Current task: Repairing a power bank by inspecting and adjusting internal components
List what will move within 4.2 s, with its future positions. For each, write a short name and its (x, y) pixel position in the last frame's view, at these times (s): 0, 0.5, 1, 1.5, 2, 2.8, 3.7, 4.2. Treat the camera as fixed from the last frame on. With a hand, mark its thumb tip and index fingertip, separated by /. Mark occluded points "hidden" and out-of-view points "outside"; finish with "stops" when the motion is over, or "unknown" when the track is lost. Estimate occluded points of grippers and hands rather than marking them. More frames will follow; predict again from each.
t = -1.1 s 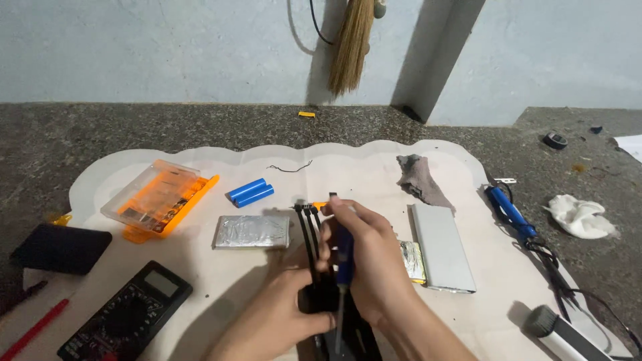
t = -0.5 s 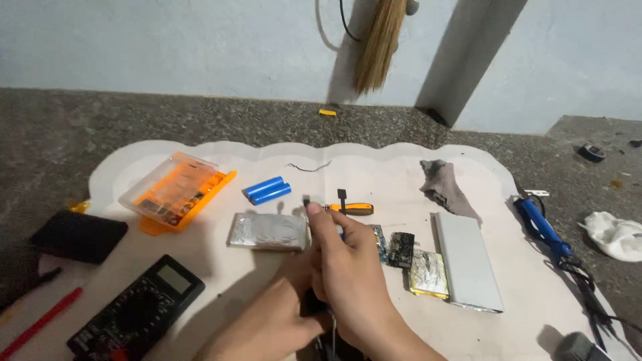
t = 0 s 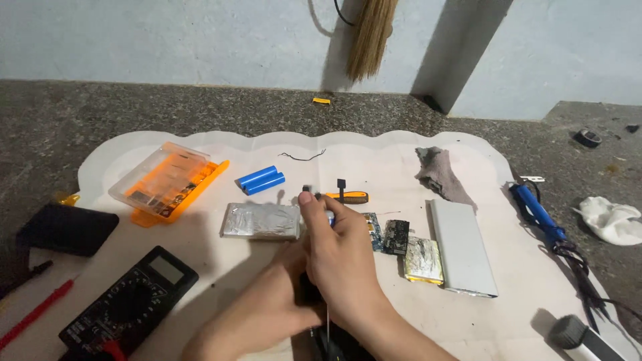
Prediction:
black power bank with built-in cables: (312, 296) (313, 304) (313, 307) (323, 304) (324, 306) stops
blue-handled screwdriver: (330, 220) (328, 223) (329, 226) (361, 232) (363, 236) (364, 239) stops
left hand: (322, 334)/(332, 286) (333, 343)/(325, 254) (336, 347)/(322, 244) (342, 349)/(342, 257) (340, 348)/(345, 264) (343, 355)/(347, 262) (341, 352)/(349, 261) (342, 358)/(344, 262)
right hand: (306, 194)/(316, 234) (303, 196)/(314, 237) (304, 201)/(315, 241) (345, 204)/(351, 246) (344, 205)/(351, 248) (345, 212)/(351, 256) stops

